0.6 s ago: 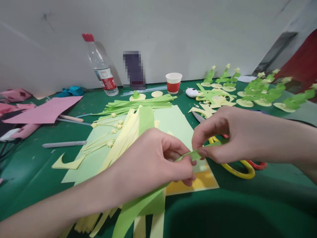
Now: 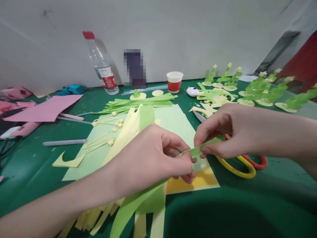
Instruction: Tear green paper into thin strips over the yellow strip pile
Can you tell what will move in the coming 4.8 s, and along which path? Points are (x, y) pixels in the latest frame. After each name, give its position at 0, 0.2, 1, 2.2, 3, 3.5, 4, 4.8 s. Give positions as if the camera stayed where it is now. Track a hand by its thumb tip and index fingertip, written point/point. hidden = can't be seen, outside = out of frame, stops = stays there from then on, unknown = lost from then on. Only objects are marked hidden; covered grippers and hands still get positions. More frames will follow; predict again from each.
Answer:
long green paper strip: (187, 154) (187, 153) (186, 152) (191, 156) (189, 149) (190, 151) (190, 154) (165, 168)
left hand: (196, 166)/(200, 180) (196, 163)/(200, 178) (191, 166)/(200, 177) (190, 169)/(199, 181) (189, 159)/(200, 173) (191, 161)/(202, 175) (191, 165)/(201, 182) (185, 146)/(183, 163)
right hand: (209, 153)/(200, 167) (205, 152)/(199, 166) (203, 153)/(199, 167) (205, 156)/(213, 170) (199, 147)/(195, 160) (202, 149)/(203, 165) (204, 153)/(203, 169) (207, 159)/(210, 175)

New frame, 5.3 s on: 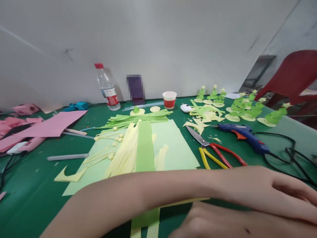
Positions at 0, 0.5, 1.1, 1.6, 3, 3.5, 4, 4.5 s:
long green paper strip: (156, 213) (219, 214) (179, 149) (182, 155) (180, 151) (181, 152) (175, 164) (176, 165)
left hand: outside (237, 153)/(243, 166) (185, 147)/(186, 153) (179, 156)/(183, 144) (172, 169)/(196, 162) (166, 171)/(180, 160) unknown
right hand: (169, 173)/(164, 173) (191, 211)/(193, 231) (185, 156)/(183, 153) (180, 153)/(196, 169) (181, 156)/(192, 174) (181, 162)/(190, 174) (180, 152)/(191, 168) (179, 158)/(194, 168)

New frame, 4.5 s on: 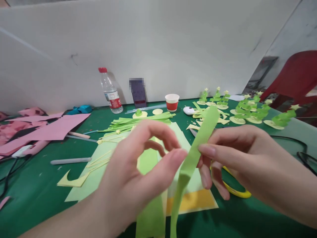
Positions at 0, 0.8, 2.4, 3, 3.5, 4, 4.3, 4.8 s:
long green paper strip: (185, 174) (187, 170) (176, 171) (172, 172) (172, 176) (172, 176) (172, 177) (172, 174)
right hand: (188, 166)/(207, 178) (193, 170)/(195, 188) (196, 161)/(202, 164) (199, 156)/(219, 181) (194, 159)/(192, 170) (194, 157)/(193, 167) stops

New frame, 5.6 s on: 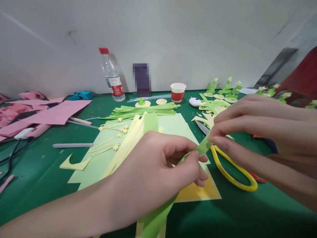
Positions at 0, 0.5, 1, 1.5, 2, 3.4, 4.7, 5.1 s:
long green paper strip: (184, 159) (183, 158) (182, 158) (182, 158) (181, 154) (186, 160) (200, 146) (199, 154)
left hand: (198, 156)/(211, 180) (196, 154)/(208, 177) (197, 154)/(209, 179) (197, 156)/(208, 181) (199, 149)/(214, 170) (202, 161)/(211, 189) (205, 159)/(203, 166) (206, 171)/(200, 172)
right hand: (221, 135)/(222, 149) (203, 143)/(204, 160) (202, 143)/(199, 158) (200, 144)/(200, 164) (216, 145)/(213, 151) (212, 119)/(208, 130) (241, 140)/(262, 155) (226, 156)/(210, 160)

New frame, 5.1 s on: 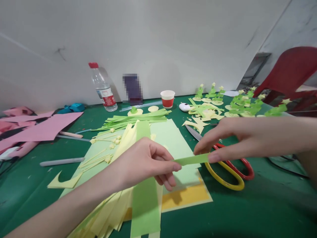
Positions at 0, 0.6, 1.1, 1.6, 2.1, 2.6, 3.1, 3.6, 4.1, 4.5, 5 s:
long green paper strip: (182, 161) (187, 162) (189, 166) (187, 176) (189, 176) (189, 185) (177, 177) (180, 161) (165, 190) (177, 184) (171, 156)
left hand: (189, 177)/(183, 179) (192, 170)/(189, 182) (197, 172)/(187, 195) (189, 181)/(198, 203) (191, 178)/(196, 195) (191, 190)/(196, 204) (181, 190)/(186, 180) (187, 174)/(189, 182) (190, 179)/(196, 189) (184, 183)/(187, 194) (182, 150)/(177, 156)
right hand: (204, 162)/(194, 166) (196, 165)/(208, 185) (202, 174)/(215, 191) (192, 176)/(201, 203) (195, 185)/(201, 206) (190, 184)/(198, 208) (204, 173)/(207, 196) (196, 155)/(212, 173) (194, 172)/(205, 192) (214, 145)/(242, 164) (198, 123)/(195, 132)

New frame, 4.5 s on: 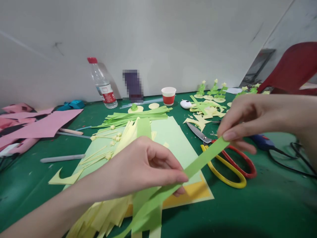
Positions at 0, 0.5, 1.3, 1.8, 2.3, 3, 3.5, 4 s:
long green paper strip: (178, 182) (173, 153) (185, 158) (192, 156) (180, 147) (183, 145) (200, 131) (215, 119)
left hand: (186, 181)/(190, 192) (184, 147)/(179, 153) (200, 158)/(202, 183) (206, 171)/(207, 189) (185, 145)/(185, 171) (190, 152)/(188, 181) (197, 154)/(194, 178) (195, 154)/(194, 176)
right hand: (218, 142)/(247, 162) (202, 119)/(198, 129) (180, 137)/(205, 145) (189, 116)/(221, 122) (177, 145)/(188, 156) (176, 146)/(189, 157) (200, 125)/(211, 140) (181, 149)/(192, 160)

